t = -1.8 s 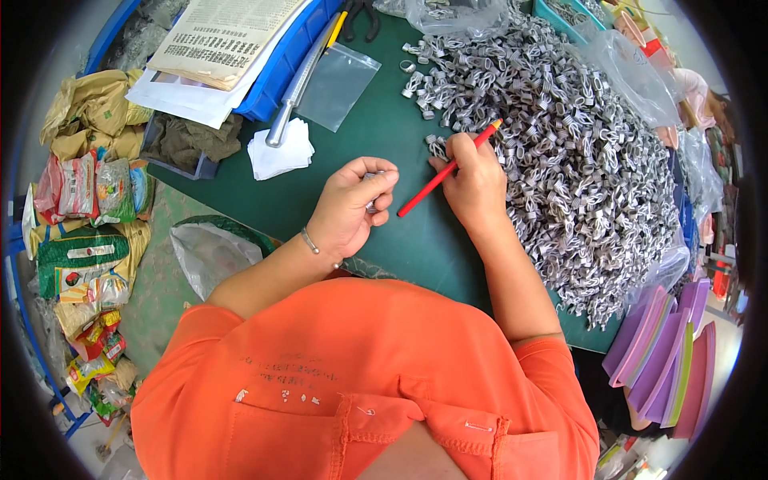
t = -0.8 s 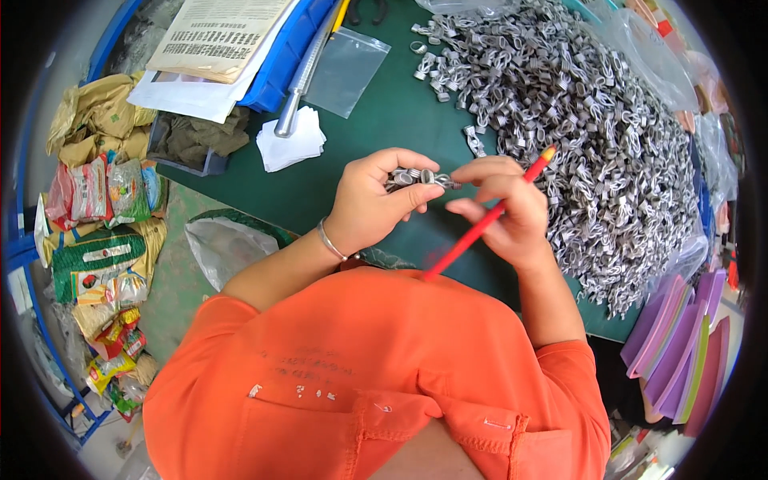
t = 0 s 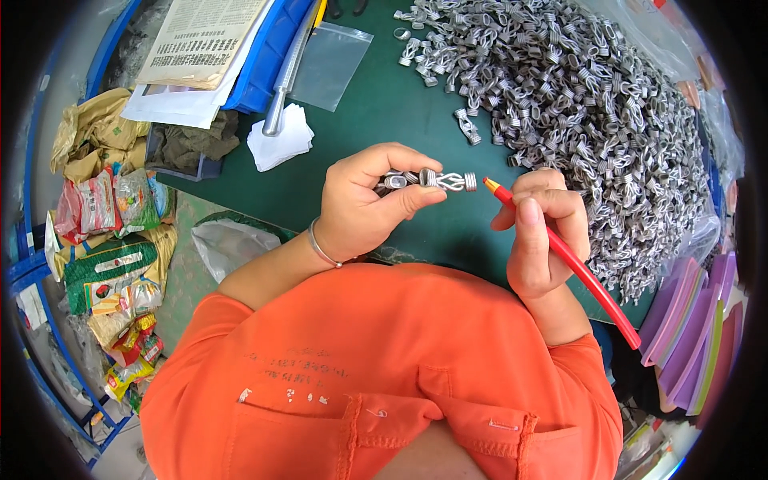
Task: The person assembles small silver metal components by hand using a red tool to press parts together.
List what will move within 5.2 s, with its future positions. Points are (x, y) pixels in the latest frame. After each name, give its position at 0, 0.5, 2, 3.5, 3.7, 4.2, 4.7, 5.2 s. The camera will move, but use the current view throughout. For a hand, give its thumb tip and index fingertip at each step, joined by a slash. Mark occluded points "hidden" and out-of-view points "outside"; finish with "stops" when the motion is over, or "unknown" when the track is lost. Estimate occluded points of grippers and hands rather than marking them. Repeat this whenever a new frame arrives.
red pencil tool with yellow tip: (564, 252) (553, 255) (689, 105) (514, 210) (503, 207) (508, 210) (684, 77) (499, 105)
bunch of silver metal pieces: (395, 181) (400, 193) (404, 131) (422, 140) (426, 155) (414, 155) (405, 136) (398, 125)
silver metal piece: (467, 126) (467, 126) (467, 126) (468, 148) (473, 158) (471, 149) hidden hidden
left hand: (436, 195)/(433, 171) (438, 205)/(436, 181) (435, 130)/(433, 125) (456, 152)/(450, 127) (461, 169)/(460, 144) (454, 154)/(449, 141) (441, 137)/(431, 126) (432, 119)/(425, 113)
right hand: (518, 199)/(523, 205) (490, 203)/(495, 213) (686, 57)/(698, 71) (486, 164)/(511, 171) (485, 170)/(512, 175) (481, 173)/(522, 176) (683, 44)/(697, 66) (508, 85)/(503, 78)

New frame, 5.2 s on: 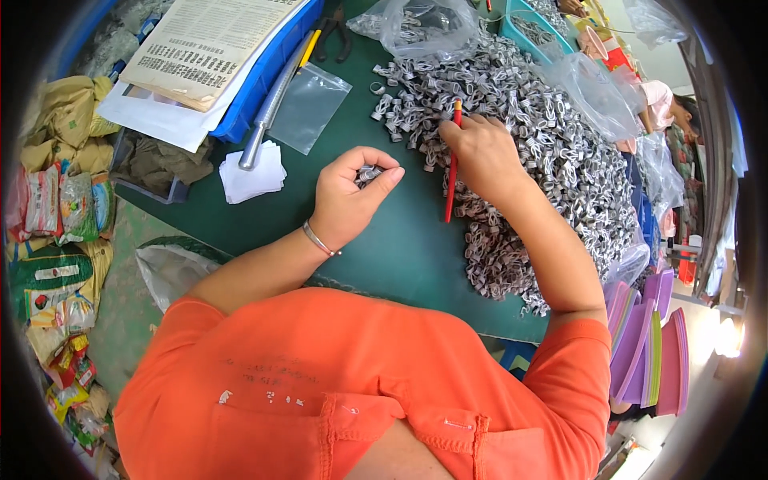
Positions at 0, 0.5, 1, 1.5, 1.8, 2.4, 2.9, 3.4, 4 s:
red pencil tool with yellow tip: (452, 162) (465, 227) (449, 247) (456, 254) (449, 215) (464, 214) (449, 249) (448, 258) (462, 233)
bunch of silver metal pieces: (367, 175) (383, 186) (390, 200) (392, 204) (380, 219) (384, 197) (387, 206) (384, 211) (361, 226)
silver metal piece: hidden (427, 180) (428, 207) (438, 215) hidden hidden hidden hidden hidden
silver metal piece: hidden hidden hidden hidden hidden (464, 175) (428, 209) (429, 214) (384, 216)
left hand: (398, 173)/(392, 167) (410, 191)/(411, 166) (418, 209)/(422, 192) (419, 210)/(423, 206) (405, 191)/(413, 196) (410, 197)/(410, 187) (417, 215)/(420, 201) (411, 215)/(415, 204) (376, 223)/(372, 218)
right hand: (462, 145)/(460, 140) (446, 189)/(462, 187) (437, 217)/(461, 216) (435, 226)/(478, 231) (444, 188)/(460, 190) (466, 181)/(477, 190) (438, 214)/(458, 216) (439, 225)/(461, 231) (420, 213)/(420, 214)

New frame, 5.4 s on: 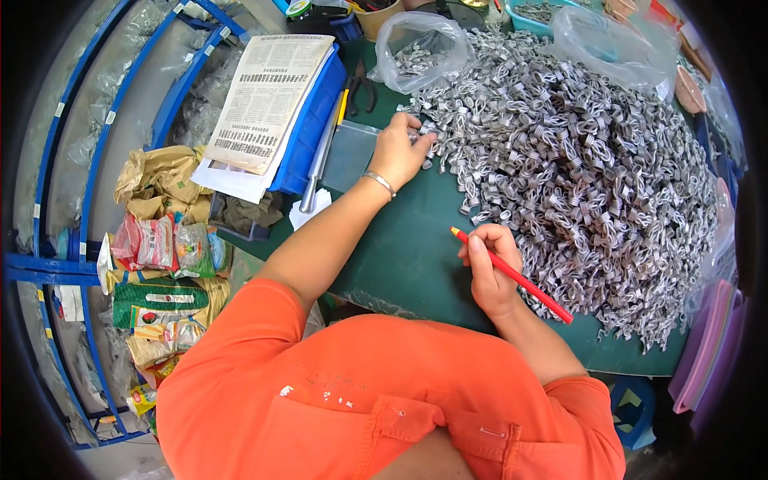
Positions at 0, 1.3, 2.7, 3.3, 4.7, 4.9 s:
red pencil tool with yellow tip: (512, 274) (496, 267) (485, 296) (467, 263) (447, 255) (465, 258)
bunch of silver metal pieces: (414, 136) (432, 255) (408, 289) (290, 318) hidden hidden
bunch of silver metal pieces: hidden hidden hidden hidden (375, 242) (398, 250)
left hand: (434, 137)/(421, 128) (435, 275)/(435, 251) (424, 255)/(442, 255) (285, 303)/(292, 305) (396, 240)/(394, 241) (416, 250)/(421, 243)
right hand: (472, 240)/(473, 238) (473, 223)/(469, 215) (438, 278)/(454, 266) (449, 236)/(457, 225) (436, 231)/(436, 222) (436, 233)/(445, 226)

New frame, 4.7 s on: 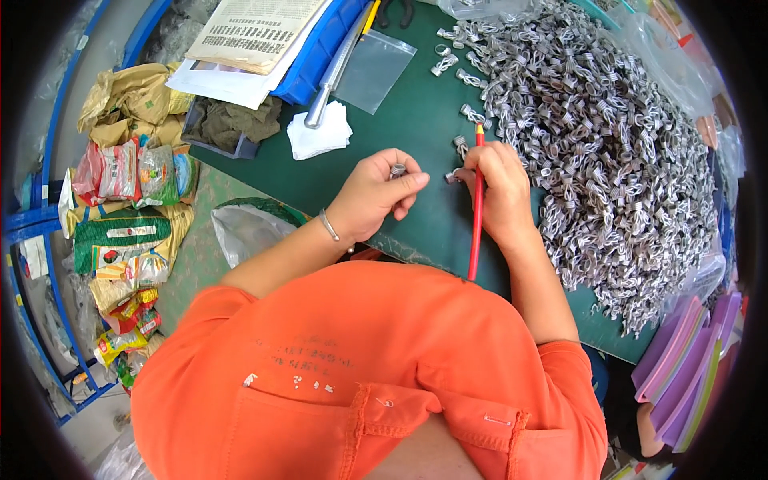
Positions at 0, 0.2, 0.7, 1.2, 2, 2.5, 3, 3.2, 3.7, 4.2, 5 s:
red pencil tool with yellow tip: (478, 202) (497, 209) (525, 205) (528, 223) (526, 205) (527, 226) (478, 145) (521, 164) (510, 194) (522, 204) (452, 137)
bunch of silver metal pieces: (397, 173) (420, 186) (419, 180) (425, 178) (425, 171) (424, 175) (414, 161) (419, 160) (419, 176) (414, 173) (402, 174)
silver metal piece: (455, 176) (453, 181) (459, 181) (470, 184) hidden hidden hidden hidden hidden hidden hidden
silver metal piece: (461, 148) (461, 148) (461, 148) (461, 148) (465, 172) (471, 177) hidden hidden hidden hidden hidden
silver metal piece: (474, 116) (474, 116) (474, 116) (474, 116) (474, 116) (474, 116) (467, 112) (450, 136) (456, 174) (460, 166) hidden
silver metal piece: (444, 65) (444, 65) (444, 65) (444, 65) (444, 65) (444, 65) (444, 65) (444, 65) (444, 65) (444, 65) (457, 127)
left hand: (424, 175)/(419, 176) (443, 190)/(445, 183) (441, 191)/(444, 170) (442, 188)/(449, 175) (452, 179)/(458, 165) (446, 173)/(457, 169) (437, 162)/(437, 157) (443, 161)/(442, 144) (449, 187)/(445, 167) (444, 177)/(449, 159) (422, 162)/(420, 160)
right hand: (466, 173)/(475, 163) (466, 174)/(483, 169) (482, 177)/(497, 167) (474, 201)/(516, 184) (479, 180)/(495, 166) (478, 192)/(516, 181) (472, 116)/(474, 107) (469, 137)/(487, 120) (468, 180)/(486, 166) (473, 181)/(508, 162) (453, 112)/(448, 102)

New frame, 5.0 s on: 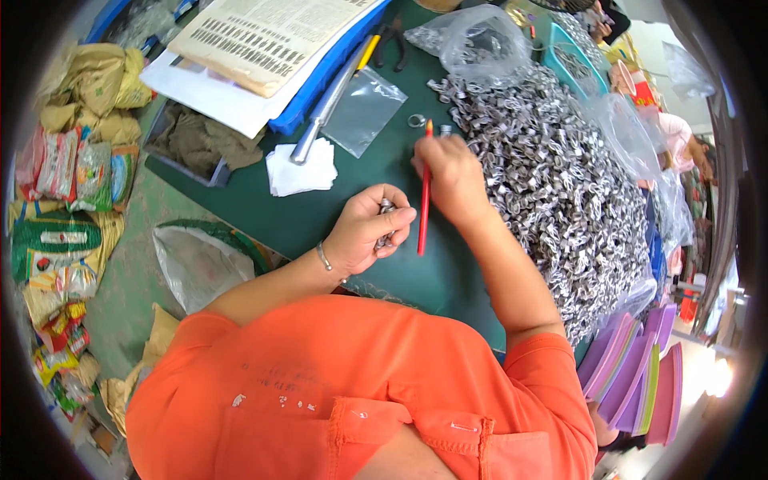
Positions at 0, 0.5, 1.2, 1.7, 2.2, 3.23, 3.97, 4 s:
red pencil tool with yellow tip: (426, 187) (478, 266) (489, 280) (495, 287) (449, 167) (495, 282) (477, 223) (473, 220)
bunch of silver metal pieces: (385, 223) (409, 226) (413, 244) (401, 254) (200, 280) hidden hidden hidden
silver metal piece: (436, 181) (440, 228) (447, 249) (439, 251) hidden hidden hidden hidden
silver metal piece: (448, 136) (448, 136) (448, 136) (448, 136) (441, 139) (459, 249) (435, 192) (435, 192)
left hand: (407, 214)/(403, 211) (430, 232)/(435, 210) (439, 259)/(445, 240) (422, 237)/(435, 232) (203, 259)/(208, 258) (436, 252)/(438, 235) (405, 228)/(426, 208) (403, 227)/(422, 205)
right hand: (430, 164)/(428, 155) (455, 244)/(473, 231) (460, 250)/(482, 243) (443, 269)/(481, 264) (462, 152)/(458, 149) (470, 262)/(502, 260) (477, 213)/(489, 209) (473, 213)/(485, 208)

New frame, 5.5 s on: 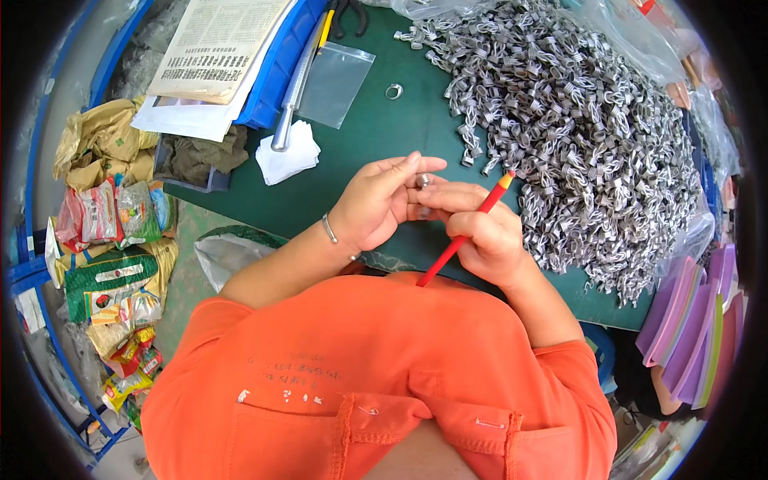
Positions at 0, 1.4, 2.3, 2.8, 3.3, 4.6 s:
red pencil tool with yellow tip: (468, 230) (499, 238) (492, 219) (483, 232) (469, 142) (480, 212)
silver metal piece: (469, 146) (469, 146) (449, 191) (446, 190) hidden hidden
silver metal piece: hidden hidden hidden hidden (461, 129) (449, 176)
bunch of silver metal pieces: hidden (410, 183) (412, 189) (410, 204) (391, 186) (407, 178)
left hand: (410, 156)/(441, 164) (427, 184)/(439, 172) (441, 195)/(445, 181) (430, 180)/(446, 175) (412, 166)/(408, 170) (438, 182)/(437, 170)
right hand: (446, 211)/(457, 218) (457, 215)/(507, 214) (462, 191)/(482, 190) (444, 208)/(485, 214) (456, 133)/(479, 127) (459, 184)/(477, 187)

